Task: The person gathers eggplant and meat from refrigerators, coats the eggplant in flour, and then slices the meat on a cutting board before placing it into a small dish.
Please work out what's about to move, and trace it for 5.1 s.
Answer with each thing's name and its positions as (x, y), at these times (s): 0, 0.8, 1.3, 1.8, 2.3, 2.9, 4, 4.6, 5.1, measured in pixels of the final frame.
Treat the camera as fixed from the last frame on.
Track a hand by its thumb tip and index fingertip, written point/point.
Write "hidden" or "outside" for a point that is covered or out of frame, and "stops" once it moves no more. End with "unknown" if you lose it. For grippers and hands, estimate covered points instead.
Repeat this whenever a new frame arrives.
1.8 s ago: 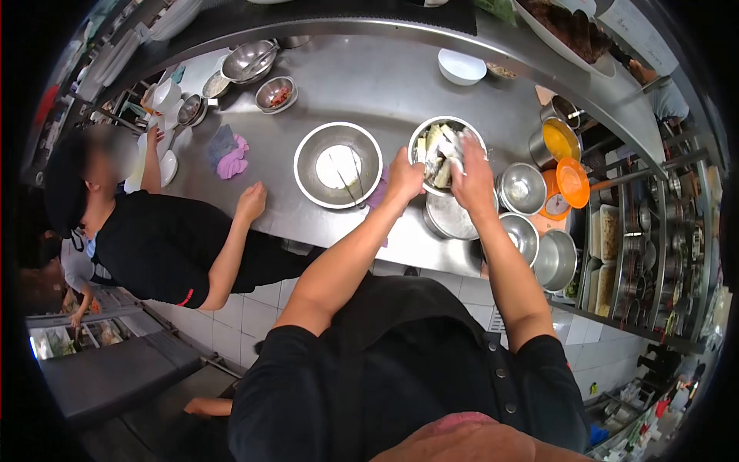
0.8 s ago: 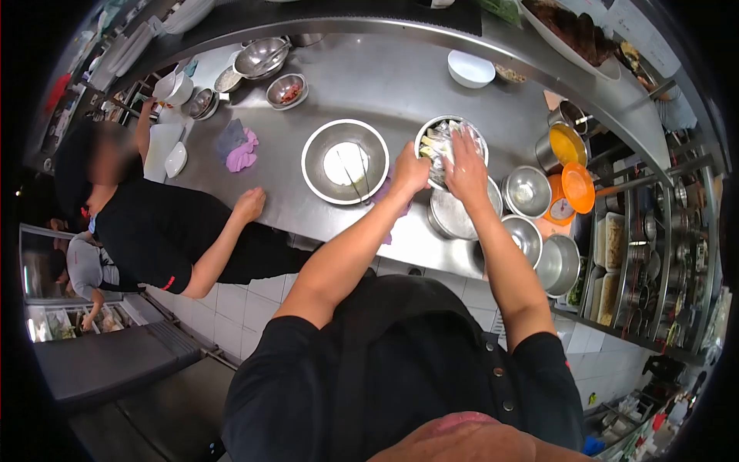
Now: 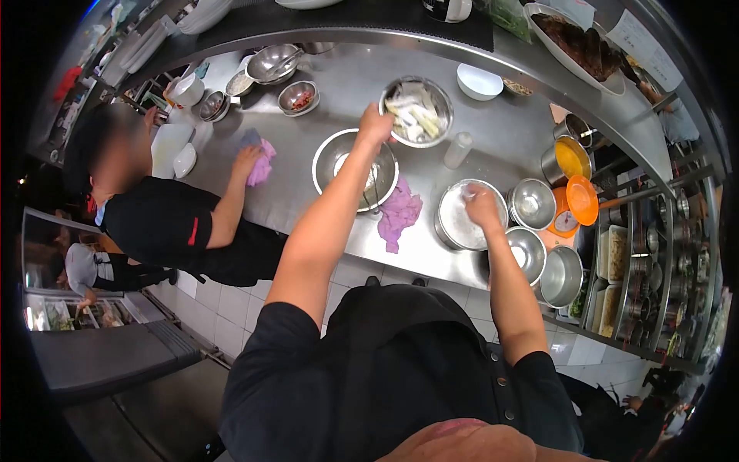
small steel bowl of eggplant: (416, 112) (473, 179) (464, 166) (457, 165) (453, 160) (450, 153) (394, 99) (348, 61) (348, 61)
purple cloth: (398, 214) (398, 214) (398, 214) (398, 214) (398, 214) (398, 214) (398, 214) (416, 192) (435, 187)
left hand: (390, 114)/(391, 109) (456, 179)/(452, 173) (446, 170)/(445, 164) (441, 165)/(441, 158) (436, 158)/(437, 151) (432, 151)/(432, 143) (397, 103)/(394, 99) (405, 209)/(406, 192) (452, 166)/(444, 149)
right hand: (465, 191)/(467, 181) (476, 172)/(472, 155) (471, 172)/(475, 149) (470, 165)/(480, 140) (461, 162)/(469, 136) (453, 153)/(463, 126) (546, 264)/(549, 265) (545, 255)/(546, 259) (540, 261)/(543, 263)

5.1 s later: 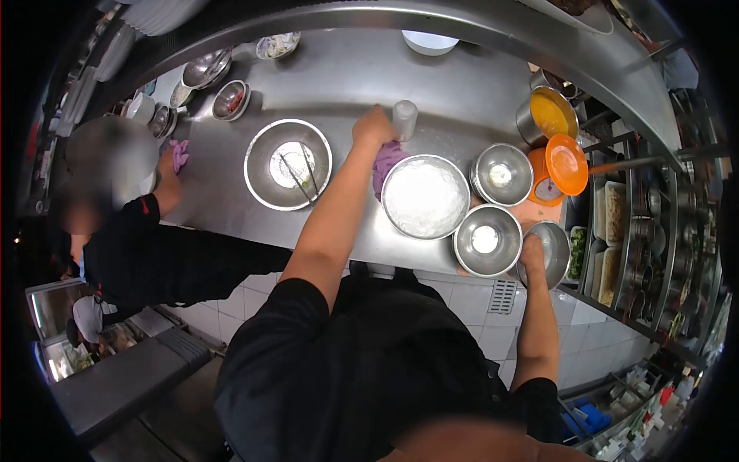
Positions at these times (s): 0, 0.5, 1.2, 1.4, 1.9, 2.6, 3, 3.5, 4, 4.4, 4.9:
translucent squeeze bottle: (404, 120) (347, 147) (244, 366) (212, 375) (180, 378) (130, 309) (112, 272) (112, 256) (99, 190) (113, 138) (130, 127)
white square dish: hidden hidden hidden hidden (132, 109) (132, 109) (132, 109) (129, 107) (141, 148) (149, 150) (150, 151)
large steel mixing bowl: (206, 68) (206, 68) (206, 68) (206, 68) (206, 68) (206, 68) (206, 68) (206, 68) (206, 68) (206, 68) (202, 86)
browned pork belly block: hidden hidden hidden hidden hidden hidden hidden hidden (138, 95) (138, 95) (133, 115)
left hand: (395, 144)/(386, 124) (359, 167)/(340, 138) (250, 377)/(237, 365) (217, 382)/(209, 375) (182, 374)/(178, 374) (132, 305)/(129, 306) (113, 269)/(111, 269) (115, 252)/(113, 250) (101, 193)/(100, 185) (114, 141)/(113, 134) (132, 129)/(128, 126)
right hand: (519, 238)/(523, 240) (534, 246)/(535, 246) (406, 286)/(416, 290) (322, 315)/(329, 314) (297, 299)/(306, 299) (175, 250)/(178, 245) (107, 175)/(108, 170) (119, 124)/(121, 121) (128, 158)/(130, 156) (132, 166)/(138, 165) (172, 94)/(174, 97)

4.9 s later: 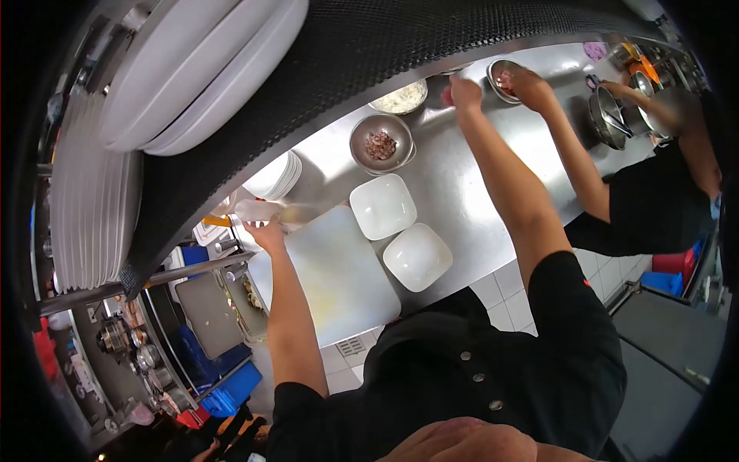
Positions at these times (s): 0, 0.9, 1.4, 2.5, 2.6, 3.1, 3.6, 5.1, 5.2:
large steel mixing bowl: (453, 69) (379, 186) (307, 297) (441, 88) (458, 71) (419, 64) stops
metal tongs: hidden (392, 179) (333, 283) (448, 74) (448, 74) (448, 74) (448, 74) hidden hidden
browned pork belly block: (396, 114) (372, 203) (312, 298) (306, 279) stops
left hand: (272, 210)/(249, 214) (339, 224)/(326, 212) (276, 326)/(270, 321) (402, 179)/(387, 164) (397, 204)/(382, 184) (253, 304)/(245, 299) (230, 288)/(224, 285) (283, 345)/(277, 338) (285, 338)/(279, 330)
right hand: (449, 73)/(445, 82) (424, 216)/(428, 208) (322, 253)/(326, 241) (465, 103)/(463, 98) (467, 78)/(465, 77) (446, 124)/(443, 128) (306, 312)/(309, 310) (353, 342)/(355, 332) (352, 342)/(353, 333)

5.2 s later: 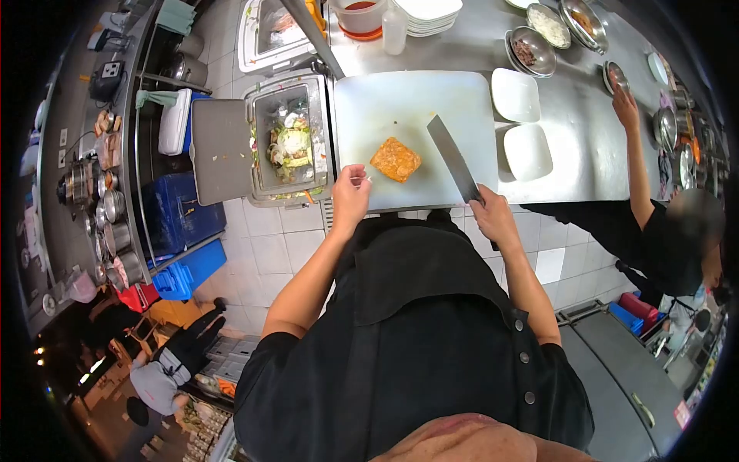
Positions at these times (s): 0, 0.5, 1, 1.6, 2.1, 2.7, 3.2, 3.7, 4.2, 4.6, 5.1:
browned pork belly block: (395, 159) (416, 148) (410, 150) (410, 150) (406, 150) (410, 148) (411, 147) (416, 159) (416, 149) (416, 148) (410, 144)
steel cleaver: (454, 158) (465, 156) (438, 149) (440, 145) (427, 151) (426, 154) (421, 153) (426, 161) (414, 140) (429, 166) (415, 152)
left hand: (368, 176)/(363, 165) (404, 128)/(405, 116) (312, 129)/(291, 107) (340, 139)/(312, 113) (401, 160)/(393, 138) (405, 162)/(398, 139) (403, 162)/(396, 139) (427, 106)/(426, 85) (405, 159)/(399, 142) (407, 164)/(399, 143) (399, 166)/(389, 147)
right hand: (475, 199)/(474, 191) (475, 201)/(480, 204) (456, 190)/(463, 195) (458, 187)/(465, 193) (448, 194)/(455, 196) (449, 196)/(456, 198) (442, 187)/(446, 185) (429, 170)/(434, 170) (432, 173)/(439, 173) (444, 200)/(452, 200) (440, 188)/(449, 188)

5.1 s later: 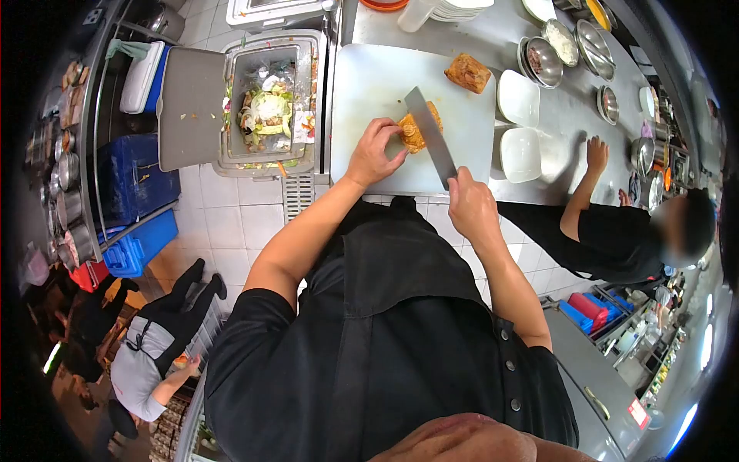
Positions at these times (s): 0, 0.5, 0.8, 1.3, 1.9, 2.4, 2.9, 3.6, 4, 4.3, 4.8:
browned pork belly block: (419, 127) (420, 125) (417, 125) (417, 121) (431, 126) (425, 123) (437, 120) (435, 117) (435, 116) (434, 115) (441, 132)
steel cleaver: (431, 136) (430, 143) (399, 105) (408, 125) (426, 141) (427, 145) (458, 117) (427, 93) (435, 110) (429, 116) (464, 147)
left hand: (405, 148)/(400, 126) (407, 143)/(402, 124) (405, 144)/(399, 125) (408, 137)/(400, 115) (413, 86)/(418, 67) (411, 138)/(400, 107) (428, 129)/(428, 124) (436, 129)/(436, 128) (433, 128)/(433, 127) (432, 130)/(432, 129) (453, 141)/(454, 122)
right hand: (452, 178)/(461, 180) (457, 183)/(466, 184) (433, 146)/(437, 142) (433, 164)/(440, 165) (444, 166)/(450, 167) (457, 184)/(460, 182) (482, 155)/(489, 157) (456, 129)/(463, 130) (462, 145)/(468, 148) (451, 150)/(458, 153) (480, 177)/(485, 179)

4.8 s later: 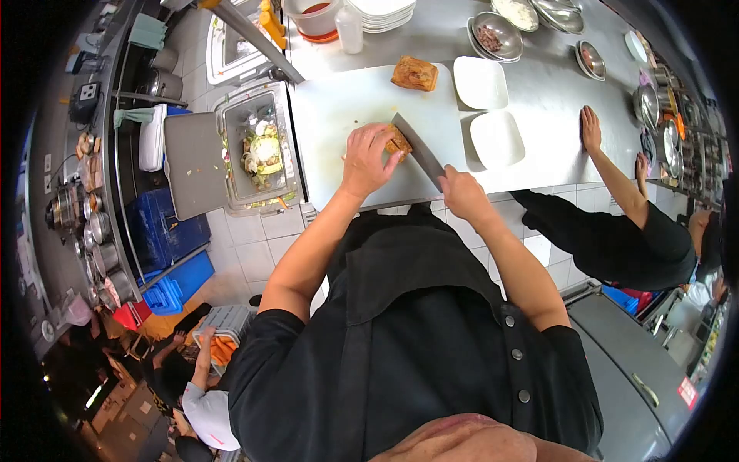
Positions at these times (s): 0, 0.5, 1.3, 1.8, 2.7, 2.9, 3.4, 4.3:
browned pork belly block: (395, 141) (428, 125) (428, 125) (428, 125) (429, 133) (430, 133) (423, 134) (428, 130)
steel cleaver: (419, 150) (426, 163) (467, 160) (475, 167) (446, 137) (451, 126) (437, 129) (410, 151)
pink pork belly piece: hidden hidden (356, 112) (343, 115) (343, 115) (343, 115) (343, 115) (328, 113)
left hand: (399, 148)/(392, 130) (420, 101)/(433, 85) (377, 114)/(350, 85) (376, 126)/(387, 97) (419, 143)/(411, 125) (418, 142)/(412, 125) (413, 142)/(405, 129) (339, 120)/(324, 106)
right hand: (443, 176)/(450, 176) (443, 179)/(449, 181) (481, 189)/(487, 196) (486, 197)/(492, 204) (461, 167)/(468, 174) (467, 163)/(474, 169) (451, 170)/(460, 174) (432, 179)/(441, 181)

